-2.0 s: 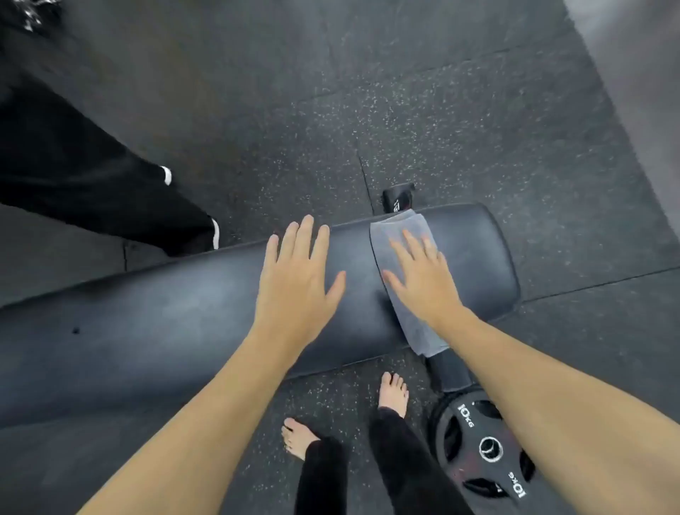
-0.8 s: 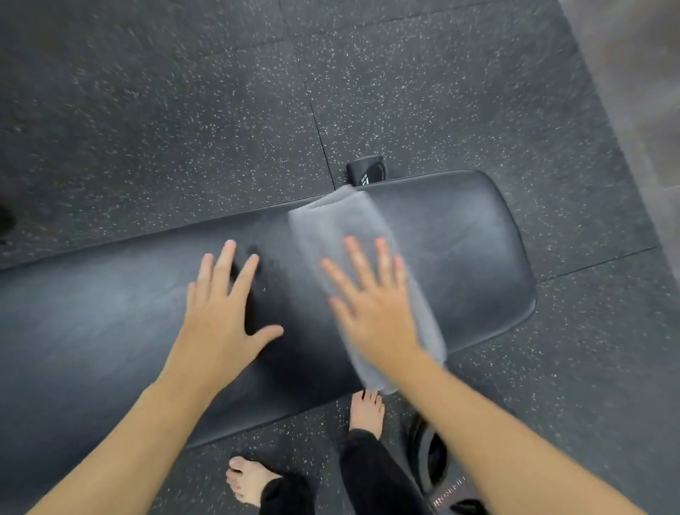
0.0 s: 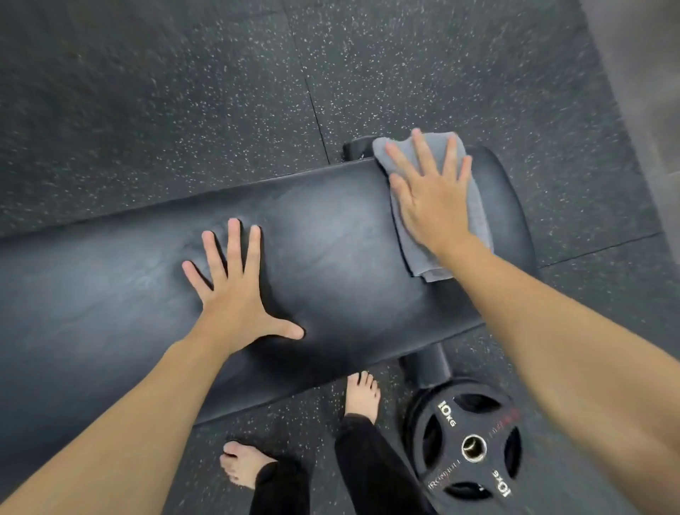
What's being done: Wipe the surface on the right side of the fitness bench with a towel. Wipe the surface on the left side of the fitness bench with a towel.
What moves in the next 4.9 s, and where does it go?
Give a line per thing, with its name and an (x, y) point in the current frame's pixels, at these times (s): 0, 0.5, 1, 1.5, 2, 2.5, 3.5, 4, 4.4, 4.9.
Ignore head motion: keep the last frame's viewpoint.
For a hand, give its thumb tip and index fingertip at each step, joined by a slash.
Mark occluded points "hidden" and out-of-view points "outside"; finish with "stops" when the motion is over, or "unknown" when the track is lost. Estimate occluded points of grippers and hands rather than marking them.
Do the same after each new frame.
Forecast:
gray folded towel: (435, 206) (339, 304) (412, 224) (332, 297) (88, 377) (40, 308) outside outside outside outside
left hand: (311, 339)/(255, 228) (294, 351)/(259, 235) (299, 345)/(257, 232) (124, 395)/(62, 298) outside outside outside outside outside outside
right hand: (393, 177)/(391, 148) (321, 330)/(311, 294) (372, 202)/(374, 170) (295, 307)/(300, 268) (60, 399)/(47, 356) outside/(11, 260) outside outside outside outside

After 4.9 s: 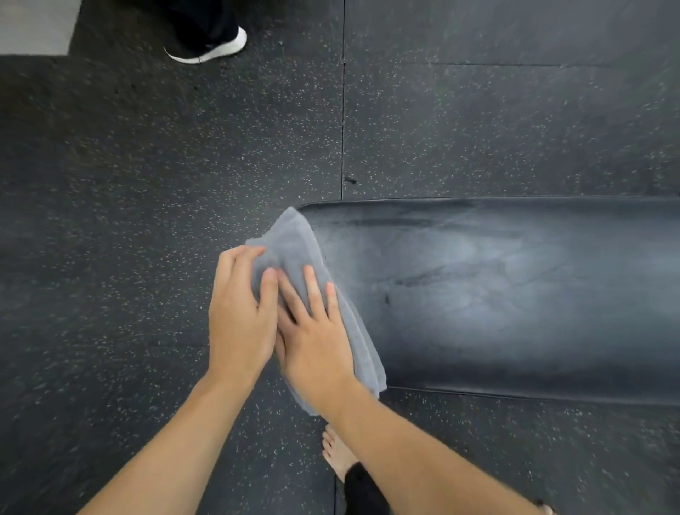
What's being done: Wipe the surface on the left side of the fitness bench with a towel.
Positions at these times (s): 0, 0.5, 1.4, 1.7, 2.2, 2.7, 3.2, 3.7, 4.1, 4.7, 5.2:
gray folded towel: (314, 311) (490, 318) (409, 239) (354, 237) (556, 239) (599, 238) (638, 236) outside (634, 237) outside outside
left hand: (266, 269)/(267, 250) (345, 248)/(337, 220) (338, 263)/(324, 236) (335, 263)/(317, 233) (502, 292)/(442, 201) (516, 298)/(451, 201) (635, 316)/(568, 218) (678, 308)/(573, 216) (676, 309)/(570, 217) outside outside
right hand: (274, 324)/(271, 285) (453, 318)/(460, 283) (371, 206)/(370, 195) (307, 200)/(319, 201) (529, 208)/(525, 194) (567, 195)/(551, 203) (601, 202)/(586, 193) outside (605, 196)/(591, 203) outside outside

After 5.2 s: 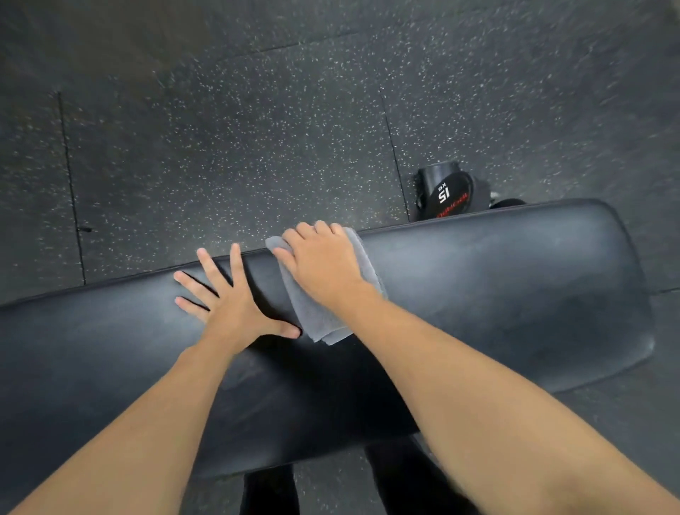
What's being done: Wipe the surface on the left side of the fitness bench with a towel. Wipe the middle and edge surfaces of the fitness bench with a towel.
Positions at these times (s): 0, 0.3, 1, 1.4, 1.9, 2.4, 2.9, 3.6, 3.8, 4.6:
gray folded towel: (326, 280) (510, 248) (626, 328) (576, 369) (511, 395) (387, 386) (394, 394) (259, 418) (232, 427) (58, 447)
left hand: (304, 336)/(234, 246) (398, 333)/(352, 228) (412, 324)/(360, 225) (406, 327)/(362, 245) (290, 421)/(272, 339) (292, 415)/(269, 342) (257, 424)/(240, 381) (120, 476)/(83, 421) (108, 471)/(83, 424) outside
right hand: (284, 245)/(299, 245) (483, 206)/(477, 213) (650, 283)/(637, 300) (596, 362)/(631, 370) (447, 419)/(488, 369) (355, 441)/(357, 389) (374, 444)/(368, 394) (260, 473)/(238, 423) (230, 482)/(212, 425) (88, 495)/(30, 464)

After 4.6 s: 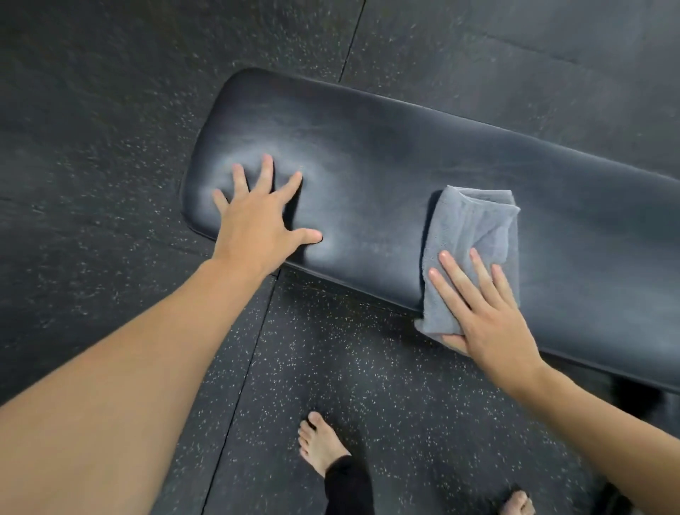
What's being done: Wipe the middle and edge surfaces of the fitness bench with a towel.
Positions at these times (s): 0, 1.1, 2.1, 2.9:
gray folded towel: (471, 262) (202, 176) (206, 126) (455, 170)
left hand: (320, 236)/(297, 175) (137, 242)/(157, 218) (264, 213)/(254, 167) (295, 197)/(285, 161)
right hand: (434, 327)/(435, 265) (170, 214)/(168, 190) (178, 148)/(198, 149) (429, 197)/(432, 150)

